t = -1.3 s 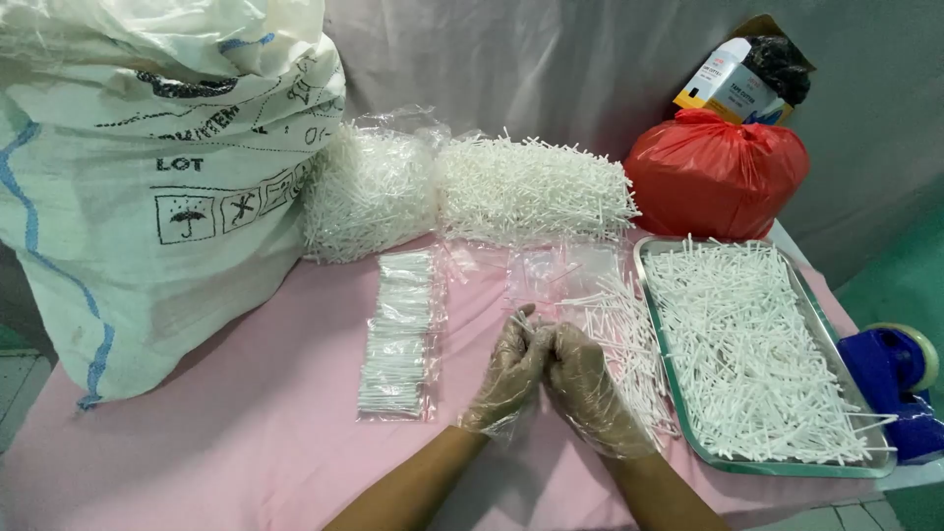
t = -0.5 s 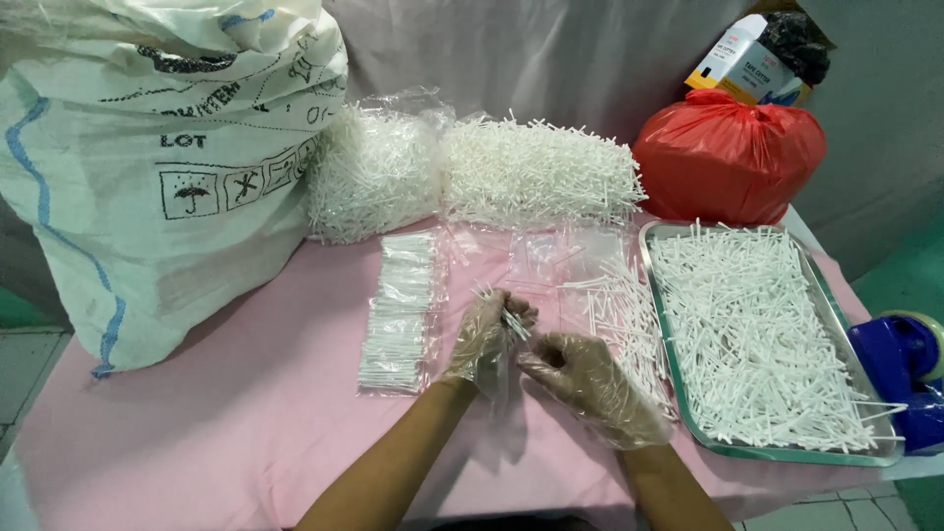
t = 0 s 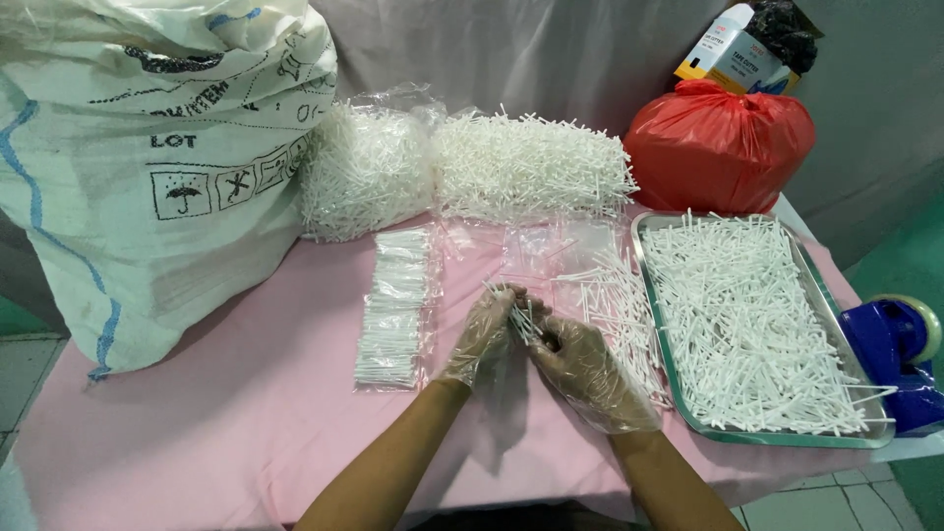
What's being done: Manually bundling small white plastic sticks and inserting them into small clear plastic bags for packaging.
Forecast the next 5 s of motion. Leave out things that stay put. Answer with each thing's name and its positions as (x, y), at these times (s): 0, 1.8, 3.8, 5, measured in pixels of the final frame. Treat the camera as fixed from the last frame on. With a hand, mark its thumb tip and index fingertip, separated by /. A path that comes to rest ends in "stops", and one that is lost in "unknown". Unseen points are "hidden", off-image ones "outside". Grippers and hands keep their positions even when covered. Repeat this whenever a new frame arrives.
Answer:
bunch of white plastic sticks: (519, 316) (517, 291) (538, 303) (548, 307)
left hand: (506, 299)/(516, 298) (540, 283)/(550, 284) (553, 297)/(566, 302) (543, 321)/(546, 328)
right hand: (524, 336)/(526, 336) (536, 316)/(541, 299) (607, 299)/(578, 305) (569, 291)/(568, 296)

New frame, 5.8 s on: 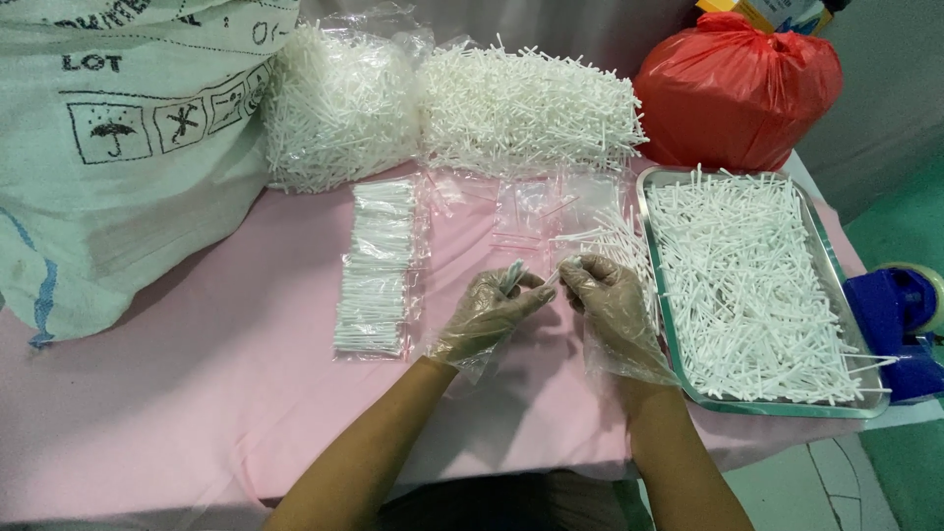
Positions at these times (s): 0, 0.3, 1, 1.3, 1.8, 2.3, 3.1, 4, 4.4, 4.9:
bunch of white plastic sticks: (512, 277) (513, 279) (515, 281) (520, 285) (511, 277) (492, 261) (506, 272) (495, 258) (496, 261) (477, 249)
left hand: (562, 306)/(552, 299) (557, 301)/(548, 297) (553, 303)/(545, 303) (554, 308)/(545, 309) (549, 289)/(542, 292) (516, 262)/(527, 266) (529, 275)/(525, 272) (522, 262)/(523, 256) (521, 283)/(523, 280) (454, 244)/(468, 216)
right hand: (565, 267)/(566, 272) (570, 259)/(570, 269) (554, 262)/(555, 273) (555, 269)/(556, 267) (604, 249)/(603, 254) (526, 286)/(528, 282) (565, 264)/(564, 245) (522, 284)/(526, 284) (520, 279)/(512, 277) (534, 294)/(527, 303)

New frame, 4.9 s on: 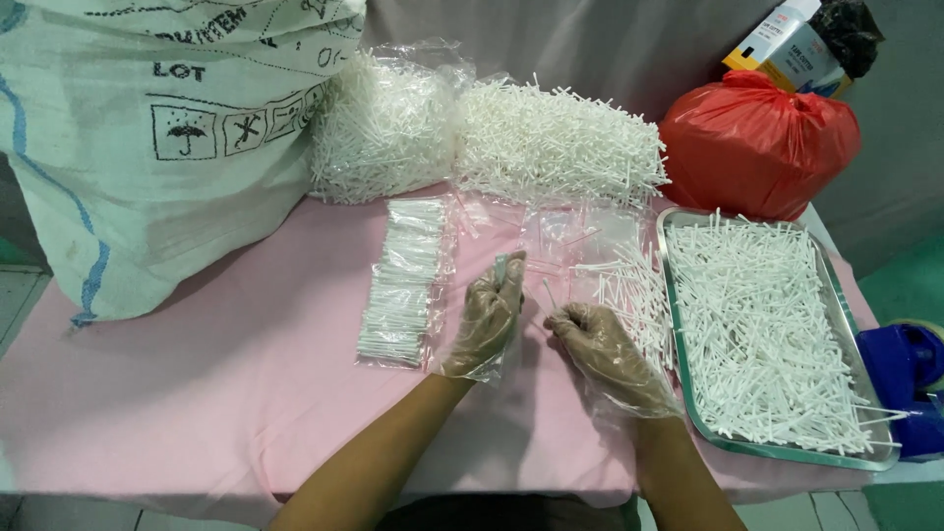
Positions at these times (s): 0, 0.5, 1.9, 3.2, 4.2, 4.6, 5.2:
bunch of white plastic sticks: (501, 271) (467, 245) (500, 250) (525, 283) (501, 272) (506, 283) (490, 270)
few white plastic sticks: (552, 299) (522, 324) (532, 329) stops
left hand: (479, 265)/(495, 239) (487, 238)/(502, 228) (513, 264)/(524, 274) (523, 296)/(549, 310) (480, 299)/(499, 291) (509, 301)/(506, 303) (507, 280)/(516, 287)
right hand: (554, 319)/(547, 328) (544, 339)/(545, 327) (541, 335)/(544, 330) (569, 282)/(554, 292) (510, 300)/(507, 293) (524, 308)/(525, 300) (530, 293)/(530, 299)

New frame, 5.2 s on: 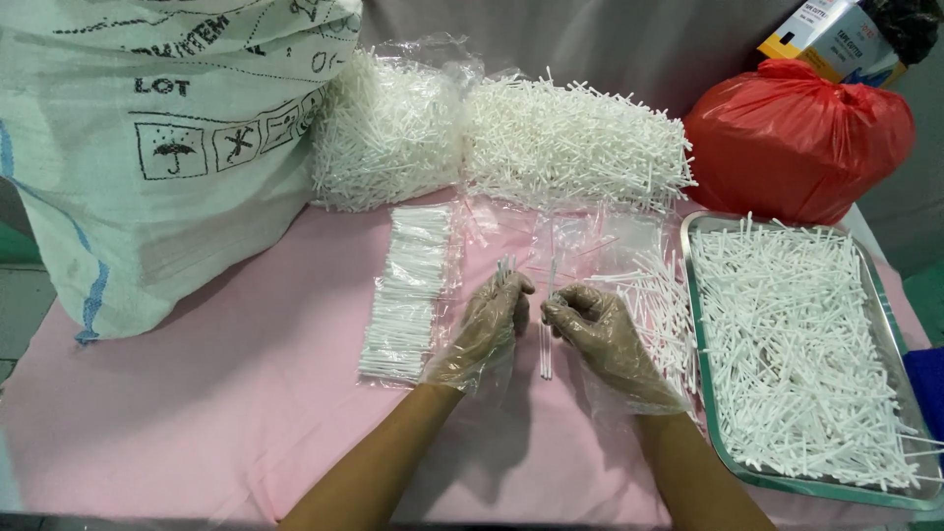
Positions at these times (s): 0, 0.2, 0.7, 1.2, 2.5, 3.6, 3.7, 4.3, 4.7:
bunch of white plastic sticks: (503, 273) (511, 282) (499, 276) (501, 283) (523, 271) (530, 266) (539, 268) (558, 288) (559, 287)
few white plastic sticks: (552, 285) (551, 285) (546, 302) (555, 279) (561, 341) stops
left hand: (521, 283)/(531, 291) (527, 295)/(530, 301) (543, 281)/(535, 291) (546, 284)/(540, 290) (492, 304)/(513, 291) (530, 267)/(541, 277) (538, 274)/(546, 285) (555, 298)/(560, 302) (556, 292)/(559, 307)
right hand: (544, 301)/(544, 307) (541, 302)/(539, 304) (551, 298)/(553, 310) (544, 295)/(543, 305) (627, 319)/(605, 326) (576, 304)/(569, 313) (585, 289)/(577, 299) (571, 276)/(559, 290) (569, 282)/(565, 290)

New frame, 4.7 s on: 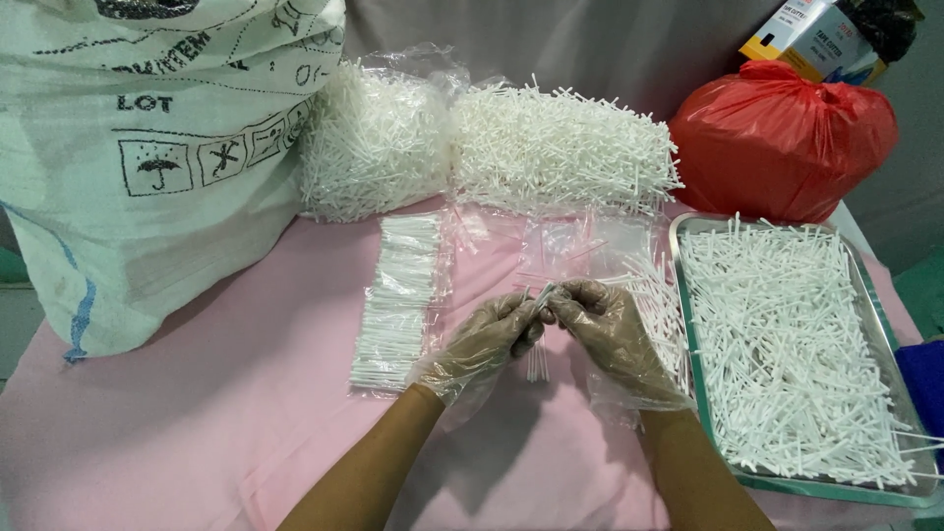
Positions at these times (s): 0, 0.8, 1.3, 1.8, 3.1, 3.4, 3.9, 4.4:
bunch of white plastic sticks: (543, 299) (549, 304) (558, 297) (574, 291) (570, 286) (570, 288) (569, 300) (568, 300)
left hand: (541, 304)/(543, 319) (548, 313)/(547, 334) (546, 312)/(547, 332) (548, 310)/(550, 323) (555, 324)/(553, 317) (560, 328)/(556, 316) (519, 294)/(537, 283) (523, 279)/(526, 285)
right hand: (551, 295)/(547, 303) (551, 288)/(550, 299) (533, 303)/(536, 307) (577, 283)/(576, 295) (562, 294)/(563, 303) (560, 295)/(559, 307) (562, 291)/(565, 302) (561, 293)/(566, 301)

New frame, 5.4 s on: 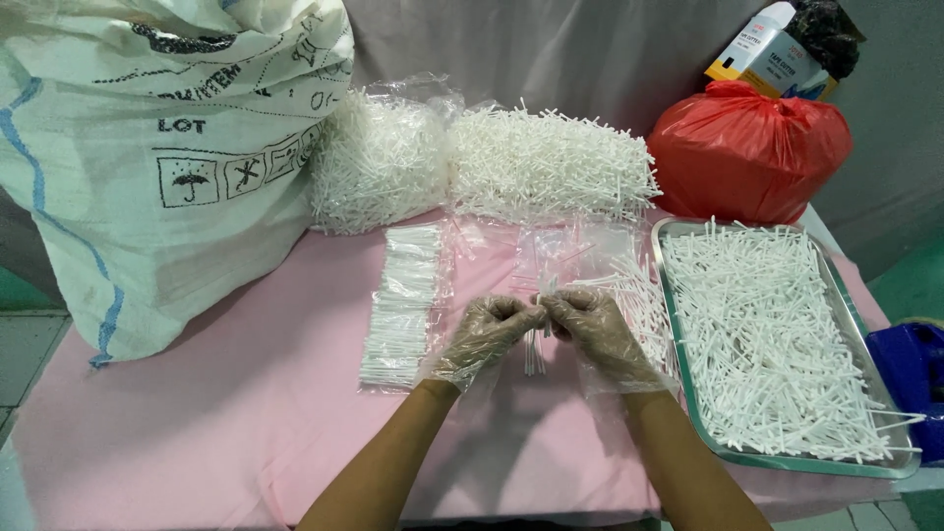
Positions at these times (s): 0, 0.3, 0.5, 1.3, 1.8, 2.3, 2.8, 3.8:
bunch of white plastic sticks: (547, 302) (552, 297) (558, 295) (563, 299) (541, 308) (539, 304) (534, 304) (528, 342)
left hand: (545, 309)/(534, 322) (546, 316)/(539, 318) (549, 315)/(542, 313) (551, 332)/(547, 324) (536, 324)/(535, 324) (549, 307)/(545, 293) (545, 303)/(543, 295) (549, 343)/(542, 323)
right hand: (545, 298)/(545, 309) (544, 296)/(543, 306) (552, 288)/(555, 306) (553, 287)/(558, 312) (534, 304)/(537, 316) (526, 303)/(525, 318) (523, 315)/(528, 330) (554, 320)/(561, 334)

